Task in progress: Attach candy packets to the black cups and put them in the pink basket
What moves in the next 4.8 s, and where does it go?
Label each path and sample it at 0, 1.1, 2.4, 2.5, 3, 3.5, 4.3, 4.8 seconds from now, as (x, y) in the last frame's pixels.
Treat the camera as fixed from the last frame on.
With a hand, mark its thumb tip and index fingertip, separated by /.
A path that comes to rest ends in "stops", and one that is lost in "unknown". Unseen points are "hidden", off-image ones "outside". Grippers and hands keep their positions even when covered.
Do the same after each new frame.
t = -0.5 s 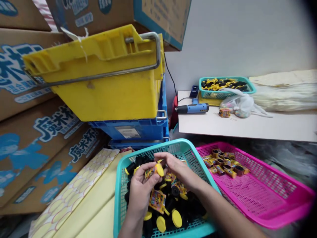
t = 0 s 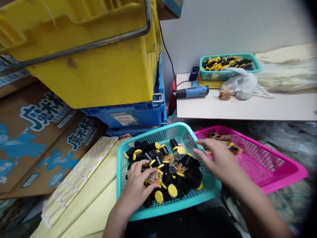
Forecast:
black cup with yellow lid: hidden hidden (159, 153) (160, 153) (155, 161) (155, 161) (167, 160) hidden
colorful candy packet sleeve: (156, 177) (147, 154) (150, 156) (152, 156) (147, 164) (149, 164) (161, 160) hidden
colorful candy packet sleeve: hidden (145, 181) (145, 181) (145, 181) (145, 181) (145, 181) (150, 183) (152, 183)
left hand: (154, 181)/(157, 171) (145, 156)/(139, 147) (146, 155)/(148, 153) (148, 156)/(149, 153) (155, 164)/(152, 156) (159, 166)/(154, 156) (152, 163)/(151, 145) (153, 173)/(153, 176)
right hand: (194, 150)/(195, 147) (151, 153)/(158, 161) (161, 152)/(163, 149) (160, 154)/(162, 149) (158, 156)/(150, 150) (157, 154)/(151, 154) (172, 161)/(169, 150) (156, 173)/(163, 172)

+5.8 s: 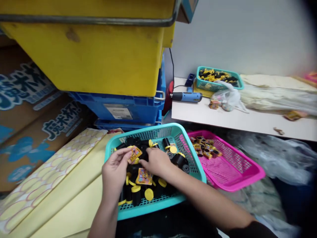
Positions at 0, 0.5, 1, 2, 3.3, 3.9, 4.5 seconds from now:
black cup with yellow lid: hidden (161, 143) (157, 157) (150, 160) (151, 158) (151, 157) (155, 161)
colorful candy packet sleeve: (134, 154) (139, 158) (144, 161) (141, 163) (145, 160) (146, 159) (150, 162)
left hand: (131, 151)/(130, 149) (138, 153)/(135, 153) (144, 156)/(145, 155) (152, 165)/(148, 156) (152, 162)/(149, 153) (152, 159)/(148, 152) (156, 166)/(152, 155)
right hand: (141, 161)/(147, 155) (162, 147)/(157, 139) (158, 163)/(154, 153) (155, 165)/(151, 155) (157, 154)/(151, 147) (161, 149)/(152, 146) (160, 159)/(149, 151)

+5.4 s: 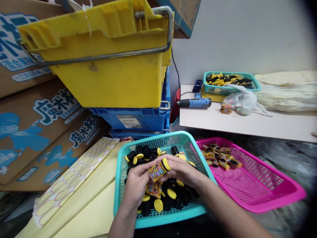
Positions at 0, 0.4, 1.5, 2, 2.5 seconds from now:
black cup with yellow lid: (161, 168) (160, 169) (135, 175) hidden hidden
colorful candy packet sleeve: (156, 172) (152, 170) (135, 174) hidden hidden
left hand: (155, 169)/(155, 162) (163, 173)/(159, 164) (147, 175)/(145, 165) (126, 175)/(118, 164) (127, 176)/(128, 167)

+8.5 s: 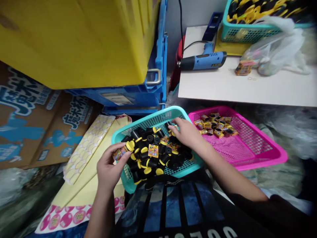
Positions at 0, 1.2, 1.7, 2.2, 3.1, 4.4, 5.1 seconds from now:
black cup with yellow lid: hidden hidden hidden (168, 136) (158, 148) (153, 157) (132, 168)
colorful candy packet sleeve: (154, 151) (154, 151) (140, 153) (138, 153) (140, 159) (140, 165) (124, 173)
left hand: (130, 151)/(126, 145) (140, 153)/(141, 146) (148, 152)/(144, 142) (141, 148)/(143, 146) (145, 152)/(146, 148) (156, 164)/(153, 151) (130, 168)/(132, 162)
right hand: (170, 127)/(172, 124) (170, 139)/(169, 141) (147, 150)/(154, 154) (167, 141)/(165, 130) (160, 152)/(158, 143) (157, 148)/(147, 145) (153, 148)/(156, 144)

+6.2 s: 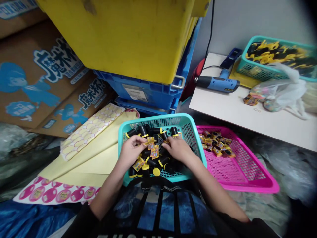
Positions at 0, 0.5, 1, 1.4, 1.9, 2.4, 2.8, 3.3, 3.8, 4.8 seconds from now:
black cup with yellow lid: hidden (160, 147) (164, 149) (165, 146) (164, 148) (164, 148) (167, 148) (165, 140) (170, 138) (158, 147)
colorful candy packet sleeve: (149, 141) (148, 137) (152, 139) (155, 143) (154, 146) (153, 144) (152, 140) (155, 141) (150, 144) (149, 147)
left hand: (150, 143)/(144, 143) (154, 143)/(153, 139) (157, 144)/(157, 139) (162, 149)/(159, 145) (162, 152)/(157, 150) (158, 150)/(156, 143) (156, 146)/(156, 140) (157, 147)/(152, 138) (150, 144)/(149, 139) (157, 152)/(155, 142)
right hand: (162, 143)/(165, 143) (164, 148)/(162, 138) (158, 156)/(160, 137) (160, 153)/(164, 139) (160, 160)/(162, 133) (158, 162)/(163, 141) (159, 155)/(168, 143) (155, 148)/(165, 136) (172, 140)/(166, 130) (159, 152)/(159, 143)

